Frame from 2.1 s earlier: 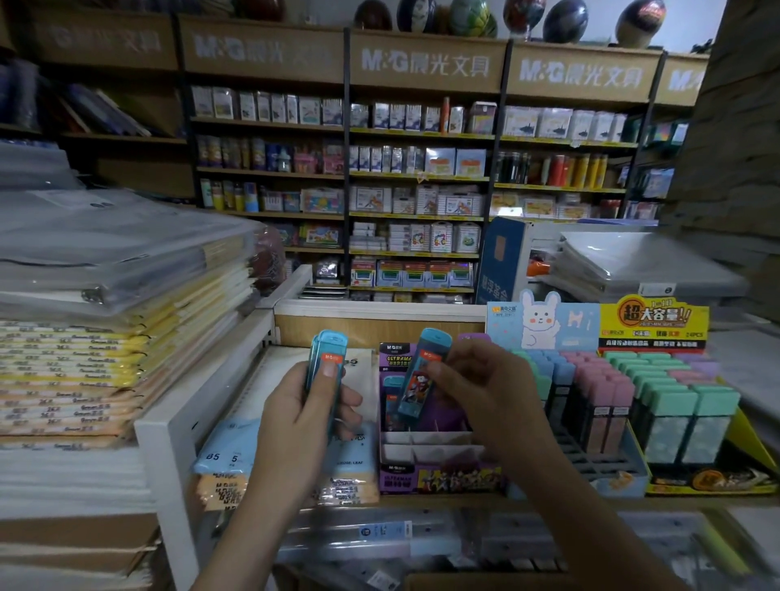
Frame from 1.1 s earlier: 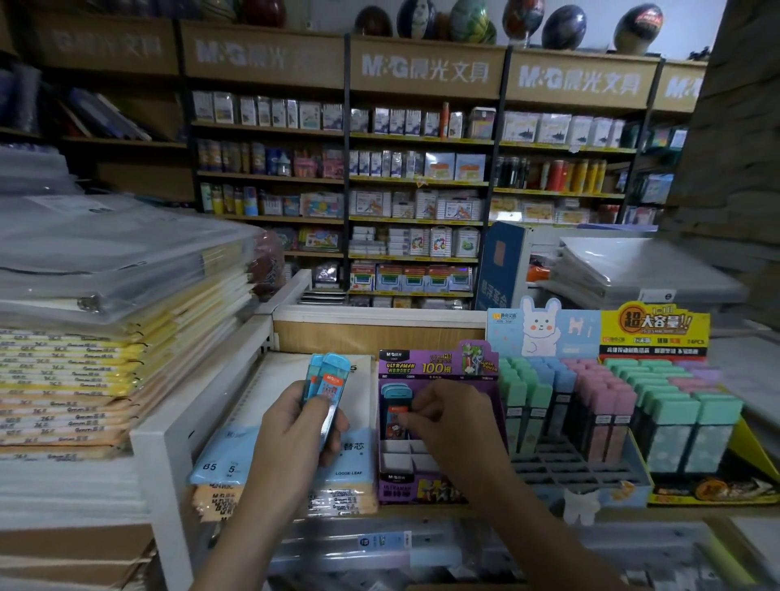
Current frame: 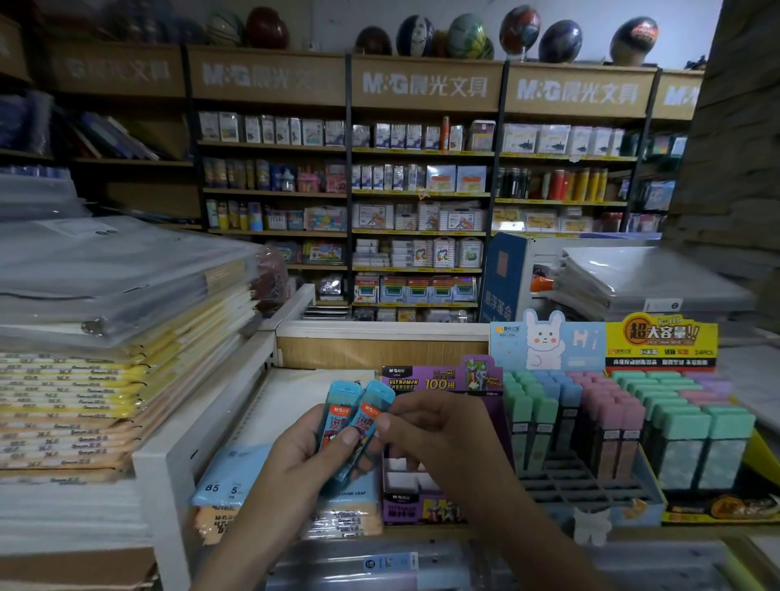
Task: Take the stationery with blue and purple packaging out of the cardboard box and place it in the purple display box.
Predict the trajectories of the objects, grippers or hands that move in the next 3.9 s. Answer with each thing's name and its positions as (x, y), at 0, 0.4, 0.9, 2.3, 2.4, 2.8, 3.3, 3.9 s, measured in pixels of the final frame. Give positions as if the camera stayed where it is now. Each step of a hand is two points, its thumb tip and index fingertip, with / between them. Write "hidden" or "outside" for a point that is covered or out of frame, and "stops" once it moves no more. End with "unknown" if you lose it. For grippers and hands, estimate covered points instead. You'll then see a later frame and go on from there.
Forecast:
teal pencil lead case: (362, 429) (398, 408) (414, 407) (403, 429) stops
teal pencil lead case: (338, 420) (324, 428) (322, 427) (339, 421) (349, 414) (395, 415) (405, 421) (409, 430)
left hand: (355, 435)/(369, 416) (329, 408)/(352, 416) (324, 408)/(344, 412) (342, 408)/(349, 391) (351, 408)/(361, 386) (394, 413)/(396, 398) (399, 421)/(404, 403) (402, 431)/(399, 408)
right hand: (380, 421)/(382, 420) (420, 395)/(424, 400) (430, 400)/(431, 394) (537, 458)/(536, 458) (551, 478)/(549, 477) (549, 490)/(553, 493) (559, 485)/(553, 493) (562, 483)/(553, 492)

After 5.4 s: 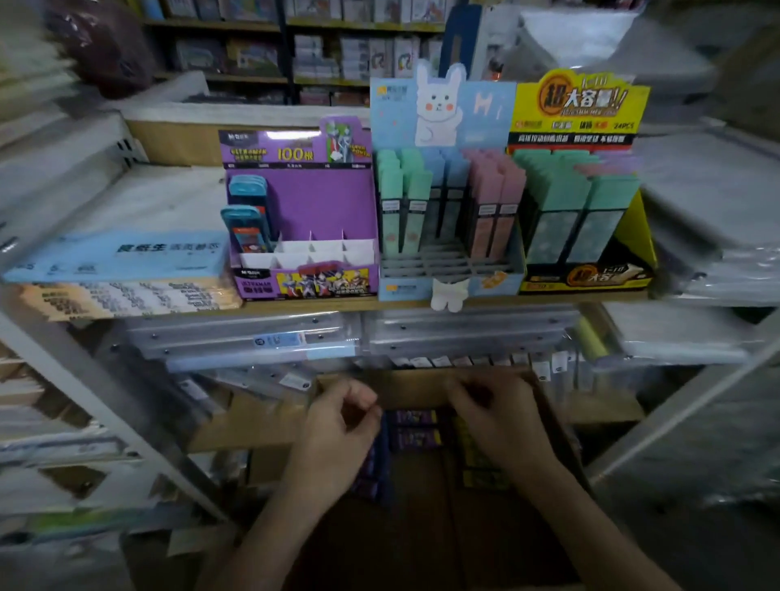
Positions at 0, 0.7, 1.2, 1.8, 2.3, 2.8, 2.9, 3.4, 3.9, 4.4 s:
purple pencil lead case: hidden hidden hidden hidden (445, 406) (458, 372) (455, 352) (448, 284) (340, 199) (291, 189)
purple pencil lead case: hidden hidden (433, 431) (422, 428) (418, 395) (391, 345) (376, 329) (350, 279) (252, 257) (215, 237)
purple pencil lead case: hidden hidden hidden hidden hidden (416, 379) (404, 360) (375, 269) hidden hidden
left hand: (375, 411)/(377, 403) (415, 430)/(413, 402) (417, 433)/(411, 423) (432, 459)/(424, 440) (451, 424)/(439, 400) (419, 370)/(421, 345) (408, 351)/(411, 334) (388, 298)/(380, 269) (277, 277)/(287, 246) (235, 261)/(244, 239)
right hand: (450, 383)/(446, 390) (434, 465)/(432, 450) (441, 455)/(428, 433) (436, 443)/(425, 426) (440, 415)/(422, 405) (457, 338)/(426, 329) (460, 322)/(431, 300) (442, 272)/(446, 255) (356, 164)/(361, 156) (300, 163)/(293, 142)

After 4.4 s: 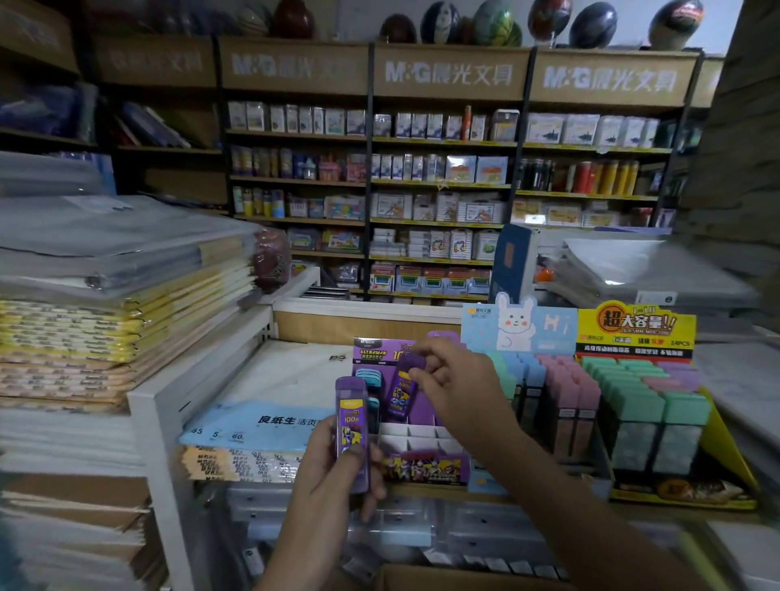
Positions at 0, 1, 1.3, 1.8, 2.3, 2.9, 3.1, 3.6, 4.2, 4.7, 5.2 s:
purple pencil lead case: (403, 386) hidden hidden (391, 404) hidden hidden hidden hidden hidden hidden hidden
purple pencil lead case: (352, 430) (383, 415) (394, 414) (414, 368) (401, 382) (395, 392) (395, 402) (395, 402) hidden hidden hidden
purple pencil lead case: hidden (365, 414) (369, 420) (351, 424) (353, 424) (351, 425) (349, 425) (365, 387) (393, 371) (398, 380) (399, 380)
left hand: (357, 447)/(369, 430) (390, 438)/(382, 420) (395, 432)/(387, 422) (359, 430)/(367, 427) (360, 430)/(368, 421) (358, 430)/(366, 424) (356, 428)/(363, 423) (364, 391)/(378, 393) (401, 375)/(409, 343) (408, 382)/(403, 367) (406, 379)/(412, 363)
right hand: (413, 368)/(410, 353) (411, 373)/(406, 380) (409, 386)/(410, 372) (429, 353)/(423, 333) (410, 360)/(407, 343) (402, 373)/(402, 357) (397, 389)/(400, 378) (469, 410)/(468, 414) (502, 461)/(512, 473) stops

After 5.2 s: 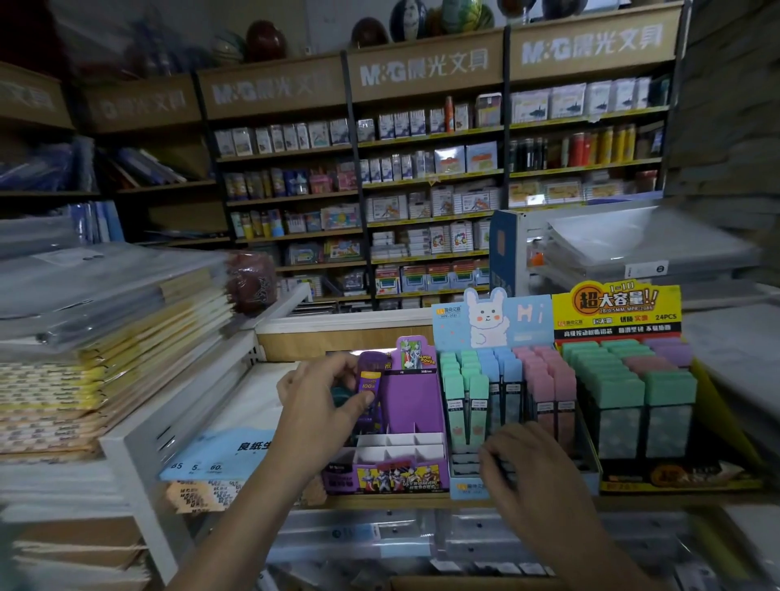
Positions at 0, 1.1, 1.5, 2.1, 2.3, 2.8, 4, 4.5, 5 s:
purple pencil lead case: (369, 392) (366, 400) (370, 411) stops
left hand: (375, 391)/(374, 375) (363, 394)/(360, 372) (373, 391)/(369, 384) (378, 429)/(377, 416) (421, 560)/(428, 535) outside outside outside outside
right hand: (484, 460)/(489, 473) (484, 462)/(483, 465) (485, 462)/(484, 463) (501, 474)/(500, 486) (501, 590)/outside outside outside outside outside

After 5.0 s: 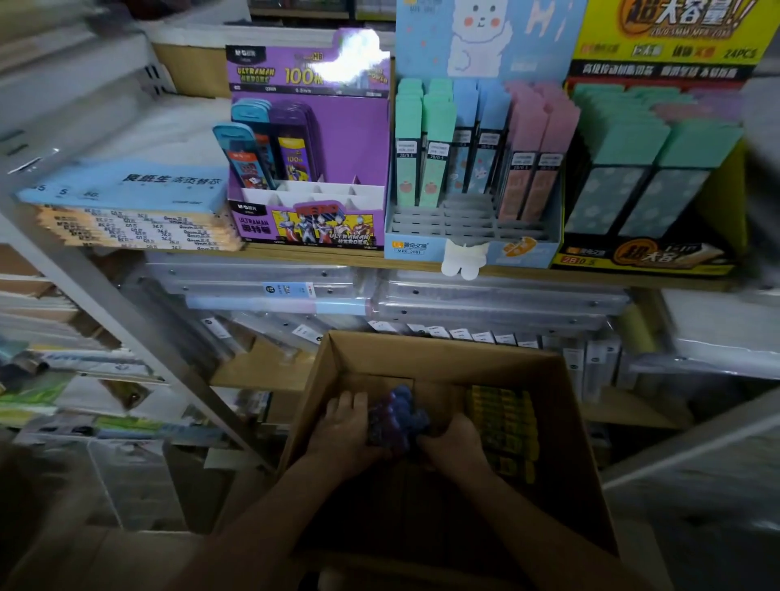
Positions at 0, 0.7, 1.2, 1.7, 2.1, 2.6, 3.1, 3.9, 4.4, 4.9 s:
blue and red pencil lead case: hidden hidden hidden (438, 397) (440, 384) (349, 265) outside (229, 77) (214, 52) (214, 52)
blue and red pencil lead case: hidden hidden hidden hidden hidden (332, 322) (242, 248) (233, 231) (235, 216) (266, 208)
bunch of blue and red pencil lead cases: (396, 420) (401, 421) (405, 406) (403, 379) (390, 356) (286, 264) (162, 177) (146, 154) (139, 134) (151, 119)
left hand: (393, 448)/(365, 400) (409, 450)/(392, 422) (423, 431)/(405, 417) (427, 372)/(418, 358) (420, 358)/(417, 332) (340, 289)/(343, 277) (231, 207)/(254, 204) (224, 190)/(248, 186) (215, 163)/(252, 167) (238, 138)/(268, 137)
right hand: (413, 439)/(435, 430) (401, 444)/(420, 431) (413, 426)/(397, 419) (429, 390)/(425, 371) (422, 368)/(425, 358) (394, 281)/(413, 241) (339, 40)/(333, 30) (328, 115)/(338, 103) (315, 90)/(325, 95) (274, 157)/(274, 130)

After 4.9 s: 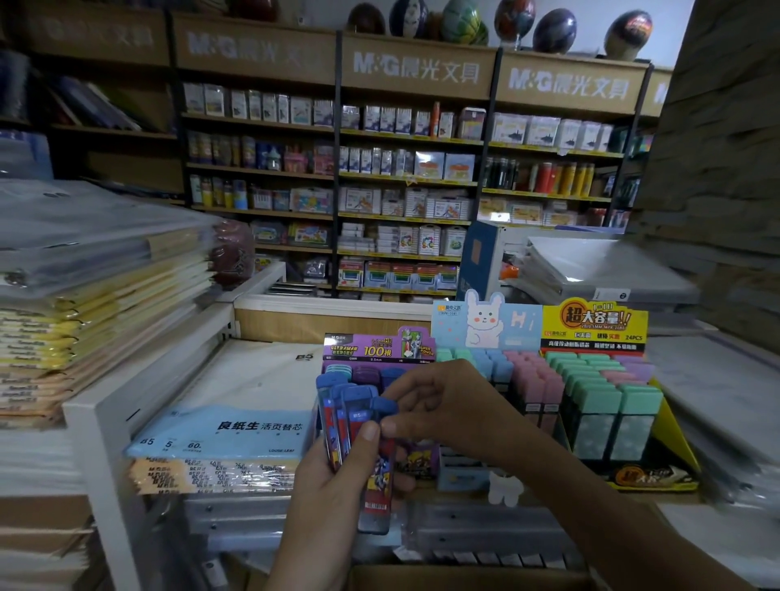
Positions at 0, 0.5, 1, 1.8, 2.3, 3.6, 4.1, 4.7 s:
blue and red pencil lead case: (379, 467) (419, 373) (395, 384) (390, 400) hidden hidden hidden hidden
blue and red pencil lead case: (361, 424) (347, 462) (338, 460) (352, 451) (371, 448) (392, 397) hidden hidden
blue and red pencil lead case: hidden hidden hidden (332, 422) (347, 420) (334, 451) (358, 456) (405, 381)
bunch of blue and red pencil lead cases: (339, 423) (318, 434) (312, 430) (320, 419) (331, 414) (309, 420) (329, 423) (336, 445)
left hand: (374, 423)/(378, 411) (355, 439)/(366, 434) (346, 435)/(353, 438) (361, 423)/(364, 429) (351, 414)/(374, 427) (336, 420)/(352, 437) (363, 430)/(371, 438) (342, 436)/(365, 447)
right hand: (384, 426)/(383, 407) (428, 347)/(433, 336) (400, 358)/(403, 350) (379, 367)/(382, 379) (380, 409)/(389, 403) (388, 389)/(397, 369) (370, 409)/(370, 405) (418, 355)/(422, 339)

